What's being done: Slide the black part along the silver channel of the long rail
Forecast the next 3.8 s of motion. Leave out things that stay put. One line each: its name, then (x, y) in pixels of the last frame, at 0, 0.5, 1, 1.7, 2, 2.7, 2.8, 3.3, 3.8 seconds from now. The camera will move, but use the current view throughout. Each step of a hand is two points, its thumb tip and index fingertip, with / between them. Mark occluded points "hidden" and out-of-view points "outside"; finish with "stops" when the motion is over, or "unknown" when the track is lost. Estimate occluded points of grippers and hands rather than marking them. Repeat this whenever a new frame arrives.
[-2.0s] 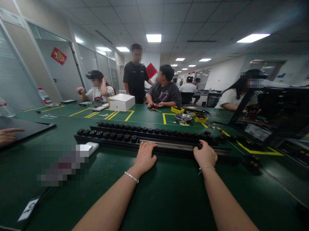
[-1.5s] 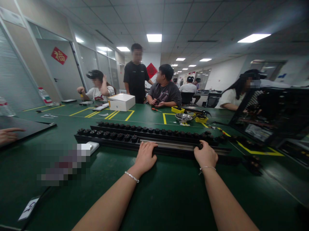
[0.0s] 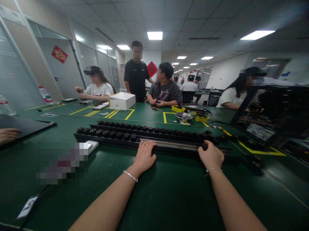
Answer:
black plastic part: (204, 146) (205, 145) (205, 146) (207, 146) (207, 146) (211, 147) (211, 147) (213, 147) (215, 147)
right hand: (202, 147)/(204, 142) (203, 147)/(204, 142) (203, 147)/(204, 142) (205, 148)/(206, 142) (205, 147)/(207, 142) (208, 148)/(210, 143) (208, 148)/(211, 143) (210, 148)/(213, 143) (212, 148)/(215, 144)

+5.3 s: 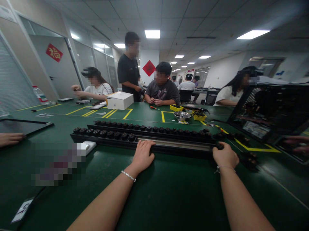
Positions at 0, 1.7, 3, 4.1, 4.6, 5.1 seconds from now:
black plastic part: (219, 146) (226, 148) (231, 149) (237, 149) (241, 150) (244, 151)
right hand: (215, 147)/(219, 144) (220, 148)/(225, 145) (225, 148)/(231, 146) (230, 148)/(236, 146) (233, 149)/(239, 147) (235, 150)/(242, 149)

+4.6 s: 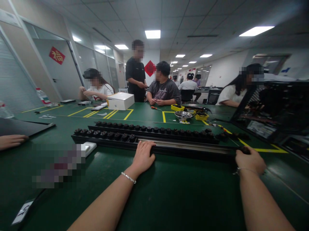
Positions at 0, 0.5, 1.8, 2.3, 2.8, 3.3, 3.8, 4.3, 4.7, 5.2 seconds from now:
black plastic part: (245, 151) (248, 152) (249, 153) (248, 156) (249, 158) (249, 160) stops
left hand: (151, 154)/(156, 146) (151, 154)/(155, 146) (151, 154)/(155, 146) (150, 154)/(155, 146) (143, 145)/(139, 134) (142, 144)/(136, 135) stops
right hand: (236, 149)/(243, 147) (239, 151)/(246, 149) (240, 153)/(245, 149) (241, 156)/(244, 154) (245, 148)/(247, 145) (192, 151)/(189, 147) (188, 151)/(189, 149) stops

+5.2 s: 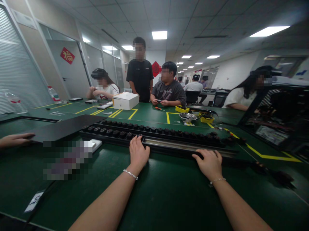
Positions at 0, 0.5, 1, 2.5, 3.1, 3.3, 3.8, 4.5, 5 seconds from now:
black plastic part: (141, 138) (142, 138) (143, 139) (148, 139) (150, 139) (150, 139) (151, 140) stops
left hand: (145, 146)/(142, 137) (145, 146)/(142, 137) (144, 146)/(140, 137) (147, 148)/(145, 138) (147, 148)/(146, 139) (147, 148)/(146, 139) (148, 148)/(148, 140) stops

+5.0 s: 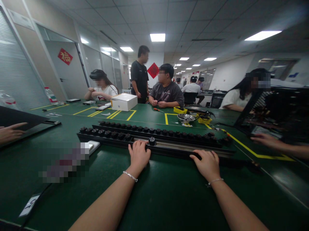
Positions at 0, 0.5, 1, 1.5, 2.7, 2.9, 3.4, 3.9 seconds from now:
black plastic part: (152, 141) (154, 141) (156, 142) (157, 141) (159, 141) stops
right hand: (192, 154)/(192, 153) (187, 156)/(184, 150) (167, 154)/(163, 145) (165, 154)/(159, 146) (167, 155)/(161, 147) stops

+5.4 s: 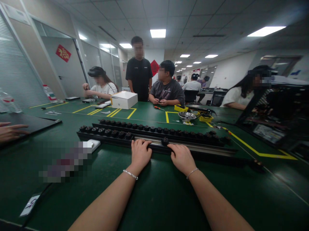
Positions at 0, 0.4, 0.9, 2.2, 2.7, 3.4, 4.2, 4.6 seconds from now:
black plastic part: (165, 141) (166, 141) (167, 142) (170, 142) (171, 142) (173, 143) stops
right hand: (173, 152)/(167, 146) (174, 152)/(168, 146) (175, 152)/(169, 147) (177, 152)/(172, 149) (177, 151)/(173, 149) (178, 151)/(174, 149) (179, 151)/(176, 149) (180, 151)/(177, 150)

